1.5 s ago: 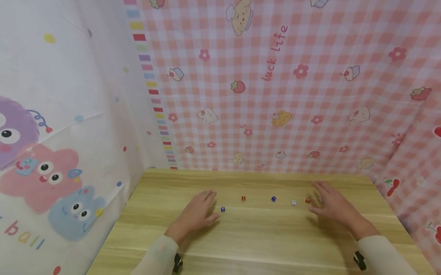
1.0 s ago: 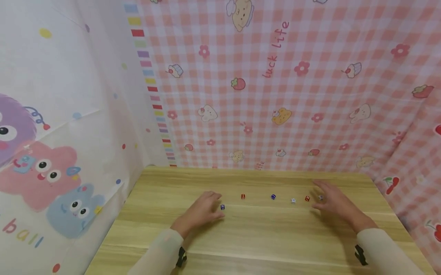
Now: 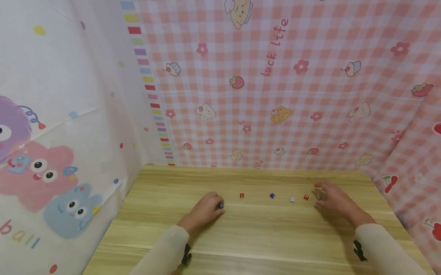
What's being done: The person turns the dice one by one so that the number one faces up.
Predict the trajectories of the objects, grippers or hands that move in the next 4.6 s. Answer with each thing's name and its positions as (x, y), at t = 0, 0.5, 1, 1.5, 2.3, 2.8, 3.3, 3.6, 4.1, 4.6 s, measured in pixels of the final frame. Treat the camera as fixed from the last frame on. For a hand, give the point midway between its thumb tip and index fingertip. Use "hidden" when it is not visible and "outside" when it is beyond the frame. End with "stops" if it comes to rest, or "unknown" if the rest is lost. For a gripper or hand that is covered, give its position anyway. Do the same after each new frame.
right hand: (308, 192) (312, 193) (312, 194) (311, 195) (313, 194) (315, 196) stops

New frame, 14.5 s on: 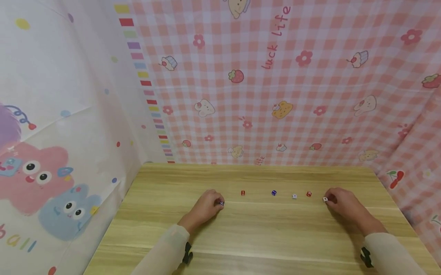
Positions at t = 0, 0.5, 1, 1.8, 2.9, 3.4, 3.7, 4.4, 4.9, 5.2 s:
white die: (325, 199) (325, 199) (320, 199) (288, 201) (260, 216) stops
right hand: (319, 198) (317, 198) (311, 198) (282, 199) (255, 214) (256, 213) (265, 205) (298, 188) (302, 189) (302, 192)

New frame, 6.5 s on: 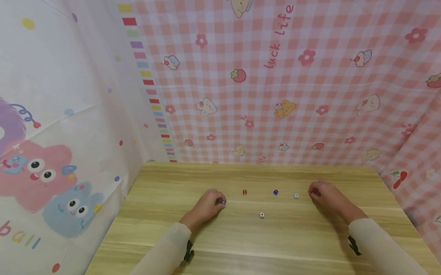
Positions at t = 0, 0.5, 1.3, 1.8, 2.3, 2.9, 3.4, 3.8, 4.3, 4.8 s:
red die: (310, 193) (312, 194) (312, 194) (300, 201) (283, 212) (278, 217) stops
right hand: (304, 192) (307, 193) (304, 194) (293, 200) (278, 210) (273, 214) (281, 201) (289, 193) stops

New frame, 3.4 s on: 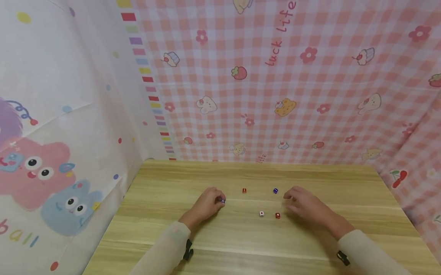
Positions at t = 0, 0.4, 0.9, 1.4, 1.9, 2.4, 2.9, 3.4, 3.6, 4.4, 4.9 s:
white die: (296, 194) (296, 194) (295, 194) (295, 195) (297, 194) (298, 195) (297, 199) (294, 209) (293, 211) (294, 216) (294, 216)
right hand: (281, 200) (289, 191) (289, 193) (290, 192) (292, 193) (292, 192) (290, 197) (287, 206) (287, 210) (286, 212) (279, 195)

